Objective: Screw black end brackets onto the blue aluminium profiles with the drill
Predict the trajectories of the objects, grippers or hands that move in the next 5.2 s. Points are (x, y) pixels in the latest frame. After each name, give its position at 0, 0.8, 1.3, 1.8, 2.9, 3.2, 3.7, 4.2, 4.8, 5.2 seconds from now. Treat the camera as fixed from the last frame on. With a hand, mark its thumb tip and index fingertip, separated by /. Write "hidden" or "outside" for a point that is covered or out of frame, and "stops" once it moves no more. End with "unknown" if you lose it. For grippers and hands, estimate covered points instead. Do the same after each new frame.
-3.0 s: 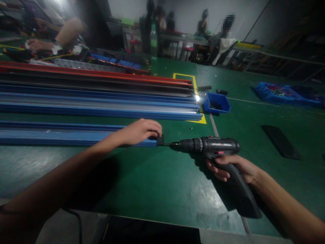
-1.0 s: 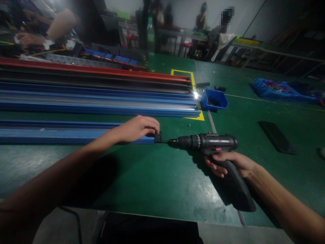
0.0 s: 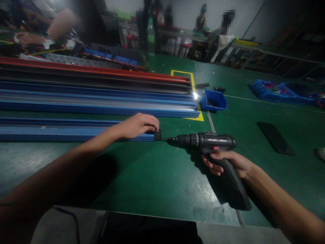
black cordless drill: (213, 145) (207, 132) stops
blue aluminium profile: (76, 131) (71, 125) (60, 123) (67, 124) (70, 124) (71, 123) (73, 124) (69, 123) (71, 123) (72, 123)
black end bracket: (158, 136) (155, 128) stops
left hand: (156, 129)/(156, 134) (153, 122)/(152, 126) stops
right hand: (212, 157)/(207, 161) (204, 142)/(200, 145) (203, 141)/(197, 145) (202, 141)/(197, 145) (203, 142)/(197, 147) (203, 143)/(197, 147) (202, 142)/(197, 146) (204, 140)/(198, 145) (203, 140)/(197, 146) (204, 143)/(197, 147)

